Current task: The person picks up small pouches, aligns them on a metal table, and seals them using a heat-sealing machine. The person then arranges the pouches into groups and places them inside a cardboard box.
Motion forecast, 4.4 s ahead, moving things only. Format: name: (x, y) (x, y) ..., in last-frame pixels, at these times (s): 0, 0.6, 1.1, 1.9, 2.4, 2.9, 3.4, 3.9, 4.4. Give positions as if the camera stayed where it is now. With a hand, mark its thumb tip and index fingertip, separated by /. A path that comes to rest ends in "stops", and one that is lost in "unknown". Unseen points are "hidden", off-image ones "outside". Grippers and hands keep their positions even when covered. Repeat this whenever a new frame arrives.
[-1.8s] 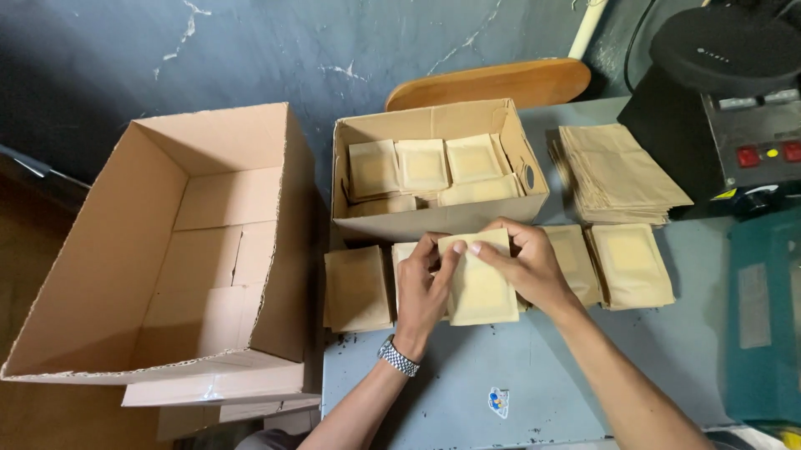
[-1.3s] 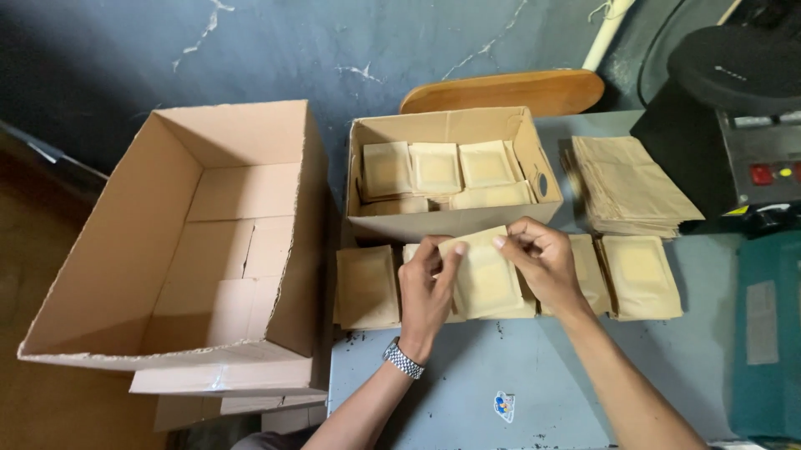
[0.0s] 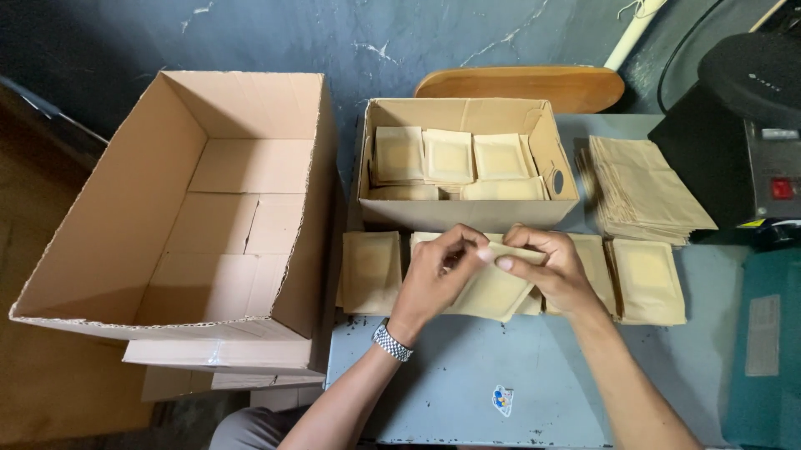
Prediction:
small kraft paper pouch: (496, 283) (493, 271) (470, 251) (489, 231) (491, 235) (490, 230) (493, 265) (499, 268) (516, 252)
left hand: (489, 249)/(487, 249) (467, 234)/(465, 243) (453, 224)/(457, 248) (492, 260)/(475, 251) (469, 237)/(478, 254) (482, 238)/(480, 243) (467, 234)/(468, 261) (480, 239)/(467, 264) (500, 274)/(492, 268)
right hand: (498, 262)/(509, 267) (515, 234)/(519, 241) (490, 242)/(494, 252) (509, 220)/(508, 236) (503, 230)/(504, 236) (479, 253)/(489, 249) (495, 241)/(505, 264) (506, 231)/(513, 258) (527, 215)/(530, 224)

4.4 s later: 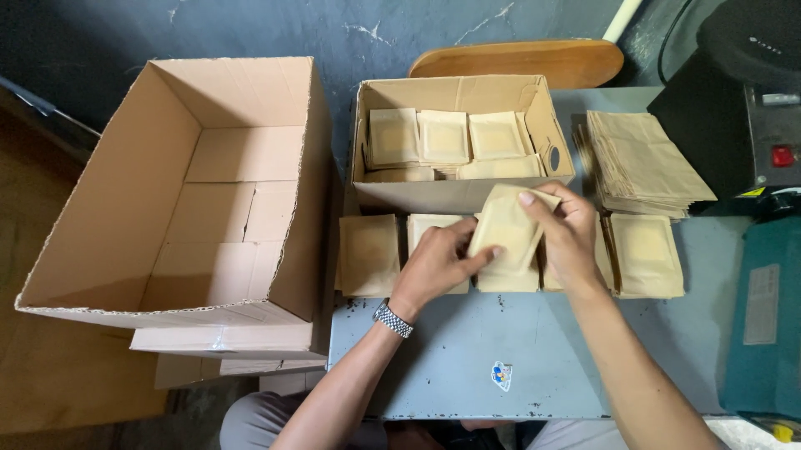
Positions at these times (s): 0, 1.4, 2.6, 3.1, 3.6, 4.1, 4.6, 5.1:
small kraft paper pouch: (511, 230) (489, 255) (476, 222) (478, 240) (479, 252) (472, 222) (493, 190) (503, 194)
left hand: (494, 252)/(486, 247) (462, 212)/(464, 223) (454, 208)/(454, 210) (455, 210)/(462, 219) (475, 215)/(485, 227) (449, 208)/(451, 205) (471, 219)/(468, 200) (494, 238)/(488, 235)
right hand: (521, 192)/(524, 201) (483, 227)/(484, 229) (490, 224)/(493, 215) (511, 197)/(504, 215) (497, 226)/(509, 235) (480, 235)/(494, 242) (485, 227)/(491, 216) (516, 196)/(510, 202)

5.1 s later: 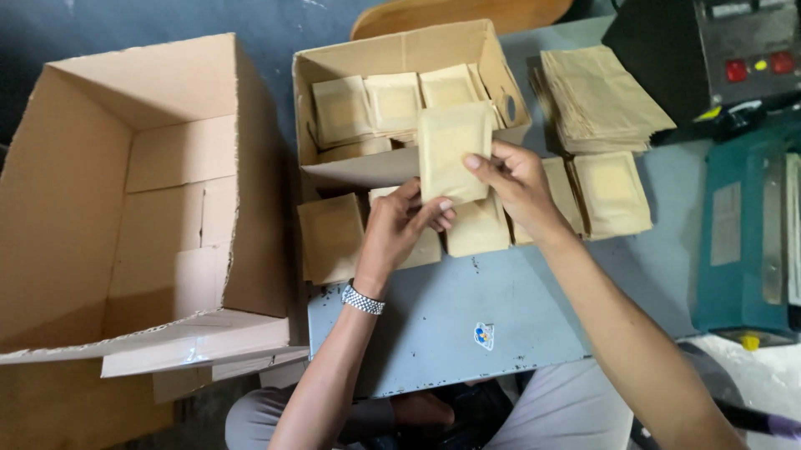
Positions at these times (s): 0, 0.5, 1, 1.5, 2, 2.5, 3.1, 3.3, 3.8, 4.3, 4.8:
small kraft paper pouch: (454, 154) (599, 80) (626, 187) (611, 191) (610, 190) (602, 192) stops
small kraft paper pouch: (448, 87) (448, 87) (448, 87) (448, 87) (448, 87) (448, 87) (448, 87) (439, 94) (447, 53) (436, 190) (447, 191)
left hand: (451, 202)/(446, 200) (433, 191)/(430, 184) (452, 214)/(444, 196) (449, 215)/(441, 198) (447, 211)/(444, 198) (355, 186)/(352, 158) (356, 184)/(340, 150) (354, 183)/(337, 149) (355, 183)/(338, 153) (369, 172)/(382, 205) (390, 179)/(385, 190)
right hand: (469, 154)/(465, 162) (603, 101)/(602, 87) (652, 178)/(654, 172) (633, 182)/(652, 180) (598, 190)/(629, 163) (593, 166)/(605, 147) (429, 122)/(421, 101) (418, 132)/(427, 103) (454, 45)/(470, 59) (452, 153)/(437, 159) (480, 153)/(448, 154)

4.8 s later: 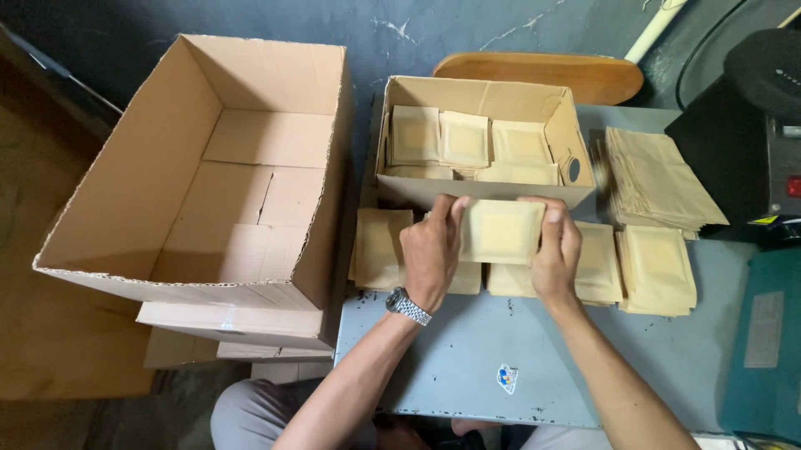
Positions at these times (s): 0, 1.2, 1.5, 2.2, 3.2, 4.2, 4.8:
small kraft paper pouch: (502, 231) (475, 188) (482, 197) (524, 215) (505, 203) outside (788, 341)
left hand: (464, 206)/(455, 215) (478, 217)/(475, 227) (482, 205)/(468, 216) (489, 215)/(482, 231) (476, 209)/(473, 231) outside outside
right hand: (557, 203)/(522, 197) (479, 252)/(481, 216) (538, 211)/(549, 187) (578, 196)/(567, 203) (687, 332)/(655, 328) outside outside

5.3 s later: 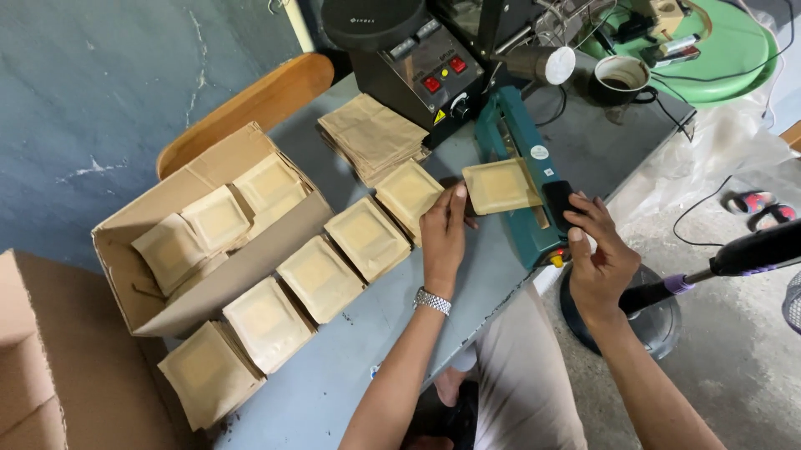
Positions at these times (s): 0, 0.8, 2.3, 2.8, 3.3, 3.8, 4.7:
small kraft paper pouch: (502, 186) (500, 189) (495, 188) (494, 189) (495, 189) (496, 190) (469, 189)
left hand: (458, 188)/(470, 183) (470, 209)/(464, 188) (481, 222)/(458, 178) (484, 226)/(463, 179) (486, 228)/(468, 182) (487, 234)/(473, 184) (439, 201)/(432, 227)
right hand: (571, 223)/(565, 213) (573, 228)/(564, 216) (571, 227)/(564, 215) (569, 228)/(564, 215) (571, 228)/(565, 215) (571, 231)/(564, 216) (588, 199)/(580, 185)

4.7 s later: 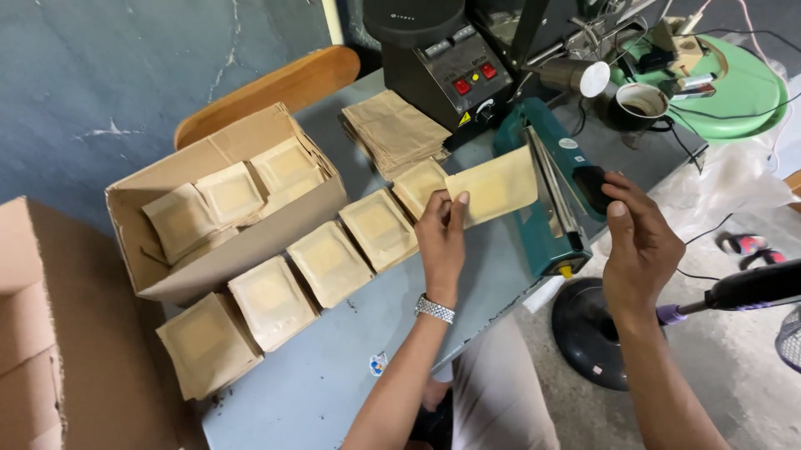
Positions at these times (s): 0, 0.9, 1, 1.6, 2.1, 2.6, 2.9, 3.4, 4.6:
small kraft paper pouch: (493, 186) (521, 188) (519, 188) (518, 187) (518, 187) (518, 187) (518, 187) (518, 187) (517, 205)
teal heat sealer press arm: (569, 155) (562, 171) (561, 172) (560, 174) (560, 173) (561, 172) (561, 173) (560, 173) (572, 166)
left hand: (463, 194)/(452, 220) (484, 183)/(495, 184) (481, 188)/(495, 188) (478, 196)/(494, 187) (478, 194)/(497, 201) (475, 194)/(492, 194) (476, 194)/(491, 197) (476, 194)/(492, 198) (497, 215)/(495, 205)
right hand: (616, 203)/(608, 189) (592, 234)/(589, 224) (590, 236)/(587, 226) (590, 236)/(590, 227) (592, 235)/(592, 225) (593, 234)/(590, 225) (593, 234)/(590, 225) (592, 236)/(588, 225) (615, 220)/(614, 209)

